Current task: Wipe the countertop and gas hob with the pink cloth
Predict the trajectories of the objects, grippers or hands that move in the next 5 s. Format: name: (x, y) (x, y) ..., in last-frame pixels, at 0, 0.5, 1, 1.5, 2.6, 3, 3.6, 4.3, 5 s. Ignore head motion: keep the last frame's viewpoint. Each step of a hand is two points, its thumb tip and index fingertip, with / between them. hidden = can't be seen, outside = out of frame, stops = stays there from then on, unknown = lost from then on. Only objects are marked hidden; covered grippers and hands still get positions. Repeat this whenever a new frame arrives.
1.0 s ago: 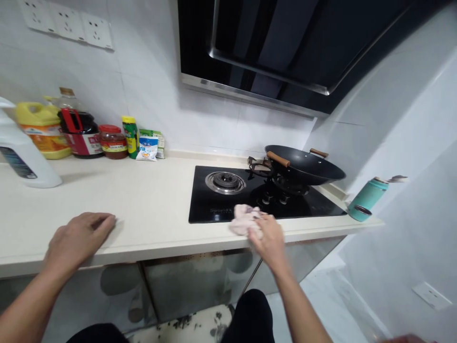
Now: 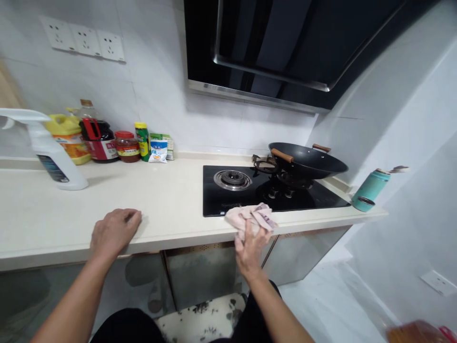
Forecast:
pink cloth: (251, 219) (226, 229) (188, 231) (264, 221) (227, 226) (183, 232) (172, 240) (239, 231) (140, 243)
left hand: (138, 212)/(136, 215) (137, 215)/(137, 217) (138, 214)/(136, 217) (138, 214)/(134, 216) (140, 215)/(140, 218) (139, 215)/(140, 216) (174, 260)/(178, 227) (247, 237)/(250, 227) (140, 261)/(144, 231)
right hand: (237, 237)/(246, 219) (234, 246)/(232, 223) (178, 240)/(166, 229) (267, 237)/(259, 221) (233, 246)/(226, 221) (179, 256)/(173, 228) (205, 218)/(201, 206) (251, 210)/(249, 206) (250, 212)/(250, 206)

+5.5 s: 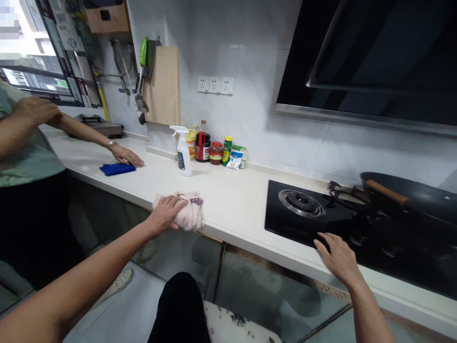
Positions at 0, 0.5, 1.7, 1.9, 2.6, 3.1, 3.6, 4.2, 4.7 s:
pink cloth: (182, 212) (198, 218) (238, 238) (204, 223) (169, 206) (183, 211) (241, 235) (288, 254) (291, 254)
left hand: (175, 224)/(186, 203) (196, 231)/(204, 213) (235, 247)/(243, 233) (202, 232)/(208, 217) (167, 216)/(173, 201) (179, 220)/(188, 208) (239, 244)/(245, 230) (299, 253)/(297, 254) (279, 259)/(287, 246)
right hand: (317, 242)/(318, 235) (317, 240)/(317, 234) (325, 240)/(316, 236) (325, 240)/(316, 237) (320, 238)/(315, 237) (328, 235)/(320, 241) (328, 236)/(318, 242) (359, 246)/(336, 241) (292, 268)/(294, 247)

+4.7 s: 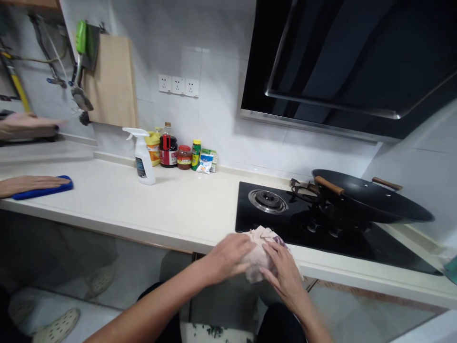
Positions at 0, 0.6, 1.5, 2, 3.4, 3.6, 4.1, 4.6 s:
pink cloth: (261, 253) (220, 241) (349, 266) (295, 255) (269, 228) (269, 228) (269, 228) (276, 237)
left hand: (249, 262)/(256, 247) (183, 210)/(181, 209) (182, 210)/(181, 212) (183, 211)/(182, 213) (186, 211)/(182, 212) (187, 210)/(181, 211) (237, 216)/(237, 213) (289, 251)/(285, 226)
right hand: (262, 268)/(262, 246) (210, 253)/(204, 231) (348, 284)/(342, 259) (301, 250)/(295, 241) outside/(305, 337) outside (337, 235)/(331, 232) (313, 233)/(316, 230)

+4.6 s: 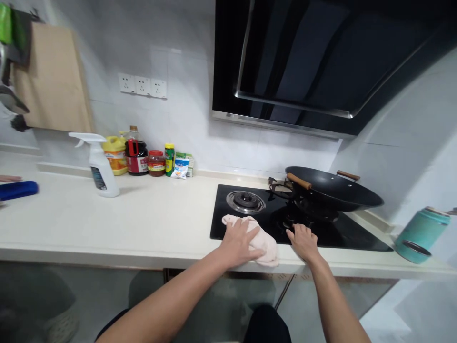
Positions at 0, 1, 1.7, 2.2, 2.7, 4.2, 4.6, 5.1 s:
pink cloth: (253, 240) (258, 247) (227, 240) (236, 234) (237, 234) (266, 230) (207, 214) (197, 227)
left hand: (264, 253)/(260, 228) (261, 266)/(256, 250) (222, 220)/(220, 230) (219, 207)/(218, 201) (223, 222)/(215, 224) (280, 235)/(272, 220) (218, 213)/(213, 204) (210, 227)/(207, 216)

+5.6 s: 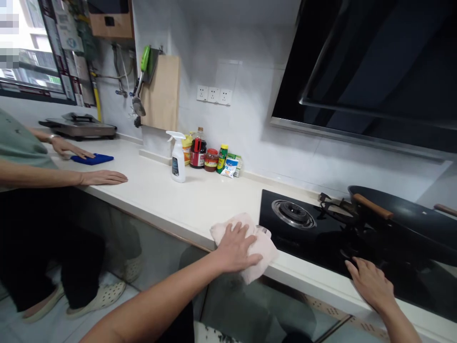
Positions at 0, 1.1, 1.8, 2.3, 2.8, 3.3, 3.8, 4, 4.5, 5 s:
pink cloth: (246, 246) (170, 219) (221, 241) (286, 268) (282, 269) (237, 248) (206, 234) (193, 221) (241, 188) (251, 188)
left hand: (262, 260)/(257, 239) (161, 231)/(170, 213) (212, 256)/(223, 236) (289, 272)/(294, 264) (271, 284)/(286, 261) (235, 266)/(242, 231) (192, 209)/(193, 202) (188, 206)/(190, 199) (191, 217)/(192, 207) (191, 213)/(190, 207)
right hand: (349, 261)/(353, 258) (351, 267)/(351, 261) (349, 262)/(354, 259) (349, 261)/(352, 258) (347, 261)/(349, 257) (295, 245)/(290, 235) (193, 246)/(189, 227) (181, 223)/(179, 214) (235, 186)/(235, 184) (244, 184)/(246, 182)

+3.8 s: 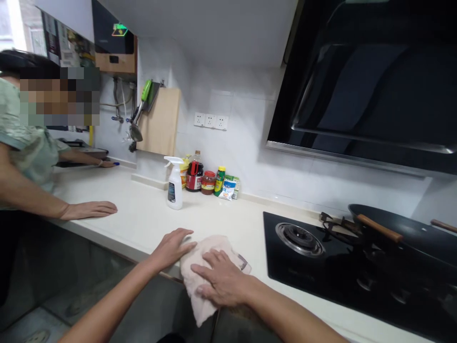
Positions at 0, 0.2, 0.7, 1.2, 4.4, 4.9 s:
pink cloth: (211, 275) (195, 258) (242, 212) (253, 211) (323, 236) hidden
right hand: (197, 294)/(191, 267) (181, 263)/(177, 250) (236, 210)/(235, 207) (245, 208)/(247, 205) (309, 235)/(312, 231) unknown

